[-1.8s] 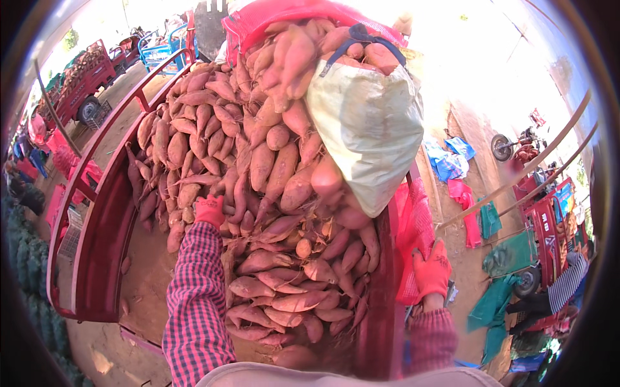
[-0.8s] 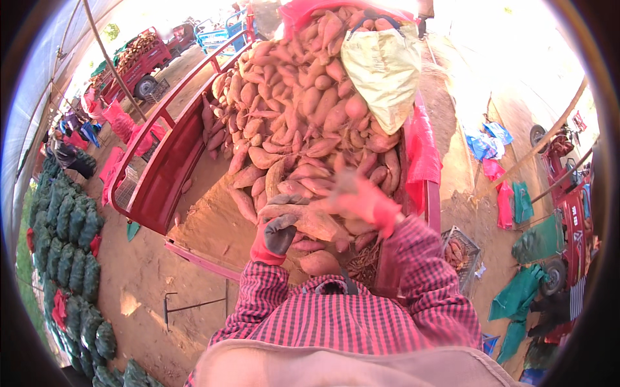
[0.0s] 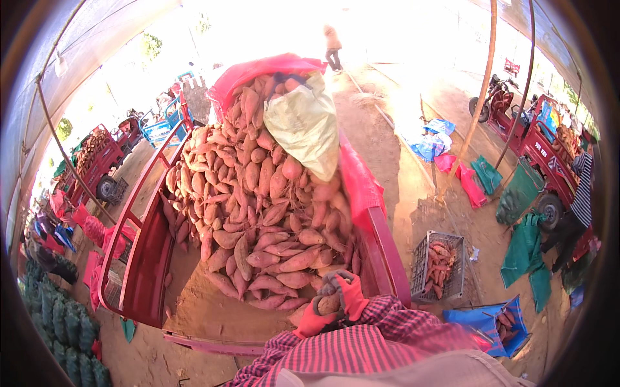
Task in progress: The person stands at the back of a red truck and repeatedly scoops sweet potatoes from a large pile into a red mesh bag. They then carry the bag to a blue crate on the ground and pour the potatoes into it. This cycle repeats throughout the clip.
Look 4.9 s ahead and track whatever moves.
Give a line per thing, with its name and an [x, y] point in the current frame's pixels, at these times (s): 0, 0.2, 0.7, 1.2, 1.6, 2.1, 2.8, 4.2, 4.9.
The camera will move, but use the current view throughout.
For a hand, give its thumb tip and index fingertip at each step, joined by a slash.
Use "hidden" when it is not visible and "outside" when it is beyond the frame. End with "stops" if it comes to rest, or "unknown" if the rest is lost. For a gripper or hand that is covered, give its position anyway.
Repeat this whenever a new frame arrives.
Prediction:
long sweet potato: [329, 304] [342, 321] [330, 305] [342, 312] [428, 307] hidden hidden hidden hidden
large tapered sweet potato: hidden hidden hidden hidden hidden hidden hidden [245, 252] [244, 264]
left hand: [341, 313]/[329, 295] [333, 331]/[334, 308] [332, 324]/[318, 297] [293, 279]/[279, 271] [293, 283]/[284, 271] [294, 337]/[291, 337] [287, 296]/[280, 291] [241, 270]/[244, 258] [239, 280]/[229, 279]
right hand: [332, 274]/[327, 278] [331, 281]/[327, 290] [352, 272]/[336, 276] [343, 295]/[338, 298] [440, 293]/[429, 294] [462, 248]/[457, 247] [372, 236]/[372, 215] [380, 234]/[376, 219] [374, 233]/[372, 219]

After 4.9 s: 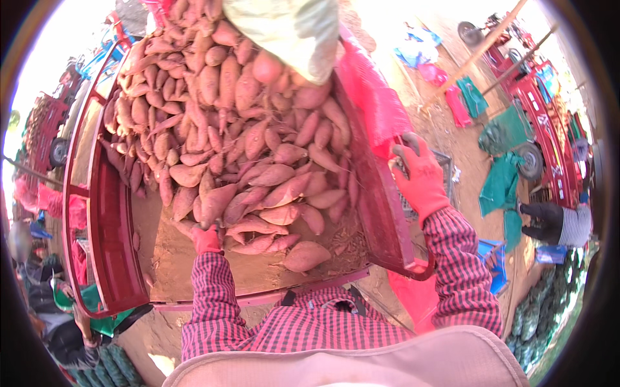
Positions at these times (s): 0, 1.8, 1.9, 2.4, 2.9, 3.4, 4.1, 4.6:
handful of slender sweet potatoes: hidden [312, 308] [315, 308] [328, 326] [301, 327] [412, 300] hidden hidden
left hand: [213, 225]/[201, 225] [325, 308]/[327, 276] [327, 310]/[328, 278] [339, 335]/[334, 316] [323, 330]/[321, 326] [401, 326]/[397, 310] [296, 262]/[290, 256] [284, 248]/[282, 238]
right hand: [398, 168]/[398, 150] [321, 261]/[318, 252] [320, 255]/[317, 252] [329, 286]/[340, 297] [342, 295]/[338, 281] [413, 318]/[410, 298] [398, 309]/[398, 297] [331, 211]/[350, 203]

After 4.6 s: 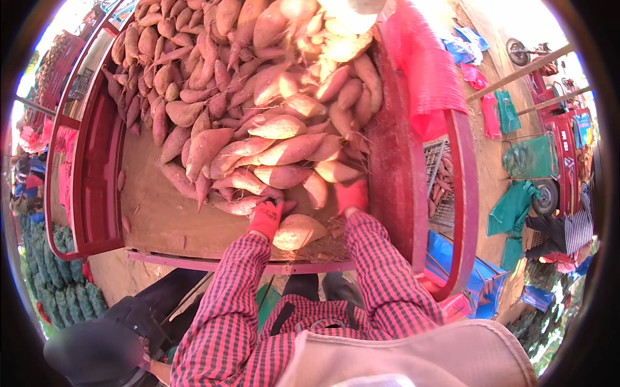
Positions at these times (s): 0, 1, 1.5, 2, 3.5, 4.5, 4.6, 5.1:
left hand: [276, 215]/[277, 203] [323, 286]/[311, 276] [337, 287]/[323, 275] [332, 233]/[327, 206] [363, 155]/[366, 147] [373, 182]/[359, 167] [371, 189]/[361, 173] [330, 162]/[350, 161]
right hand: [338, 185]/[362, 181] [412, 306]/[407, 292] [510, 307]/[509, 306] [466, 281]/[480, 267] [442, 258]/[452, 233] [441, 252]/[453, 231] [441, 252]/[453, 230] [442, 246]/[455, 225]

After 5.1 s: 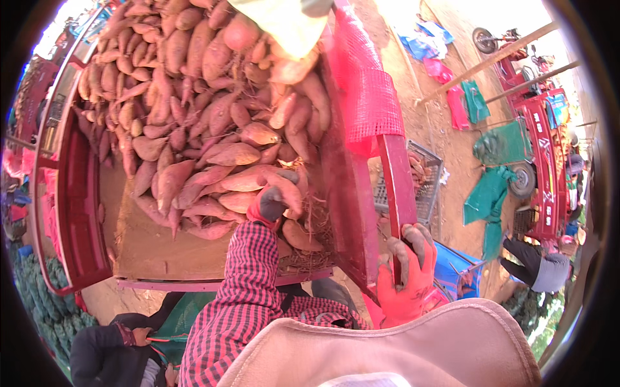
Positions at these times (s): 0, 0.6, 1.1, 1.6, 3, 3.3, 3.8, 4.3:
pair of small sweet potatoes: [284, 191] [316, 289] [417, 332] [404, 340] hidden hidden hidden hidden
smooth pink sweet potato: hidden hidden hidden hidden [299, 119] [312, 160] [314, 147] [316, 152]
left hand: [281, 187]/[301, 182] [306, 294]/[330, 253] [419, 352]/[426, 316] [410, 371]/[414, 355] [298, 141]/[289, 129] [279, 143]/[284, 138] [242, 154]/[232, 145] [233, 176]/[229, 177]
right hand: [385, 261]/[394, 243] [362, 292]/[372, 255] [412, 355]/[411, 313] [416, 328]/[407, 320] [323, 171]/[337, 143] [320, 181]/[319, 143] [320, 164]/[326, 139] [324, 172]/[330, 149]

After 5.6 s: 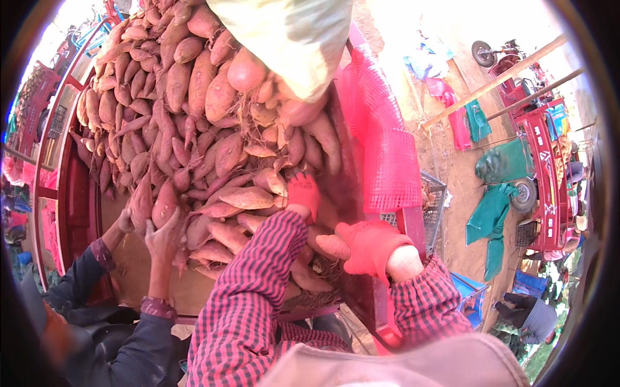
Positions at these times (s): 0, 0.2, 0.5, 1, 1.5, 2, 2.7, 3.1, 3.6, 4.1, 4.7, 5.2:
smooth pink sweet potato: [334, 246] [332, 247] [329, 248] [314, 225] [357, 297] [398, 364] [467, 335] [439, 311] [484, 311] hidden hidden hidden
pale elongated sweet potato: hidden hidden hidden [273, 208] [327, 305] [370, 350] [466, 307] [441, 302] [477, 310] hidden hidden hidden
left hand: [314, 191]/[307, 180] [307, 178]/[301, 165] [306, 182]/[297, 168] [238, 190]/[268, 173] [296, 293]/[336, 277] [363, 311]/[364, 290] [434, 313]/[427, 308] [436, 331]/[428, 331] [397, 325]/[408, 318] [408, 343]/[419, 333] [288, 289]/[280, 277] [225, 185]/[214, 184]
right hand: [344, 261]/[347, 240] [341, 260]/[344, 243] [331, 257]/[338, 243] [317, 240]/[317, 207] [343, 340]/[311, 310] [388, 378]/[375, 355] [468, 343]/[475, 313] [455, 308]/[449, 291] [489, 313]/[483, 310] [453, 291]/[451, 283] [382, 237]/[400, 200] [391, 239]/[401, 209]

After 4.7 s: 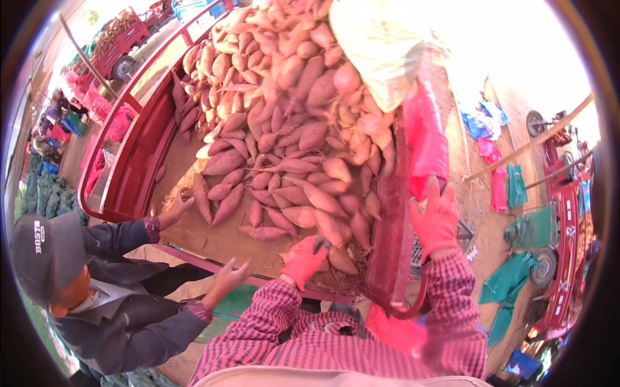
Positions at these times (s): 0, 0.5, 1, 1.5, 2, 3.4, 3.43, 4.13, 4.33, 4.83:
thin curved sweet potatoes: hidden hidden hidden hidden [261, 126] [463, 308] [465, 308] [450, 319] [448, 320] hidden
left hand: [327, 247]/[322, 238] [299, 161]/[288, 158] [299, 149]/[284, 142] [285, 127]/[279, 108] [278, 137]/[267, 131] [452, 314]/[471, 289] [455, 315]/[472, 290] [440, 340]/[449, 307] [434, 346]/[441, 331] [410, 341]/[423, 321]
right hand: [417, 207]/[434, 181] [423, 213]/[433, 189] [424, 216]/[434, 191] [426, 217]/[435, 195] [425, 216]/[436, 192] [475, 341]/[464, 340] [479, 347]/[468, 348] [456, 316]/[455, 297] [455, 335]/[454, 321] [460, 338]/[466, 338]

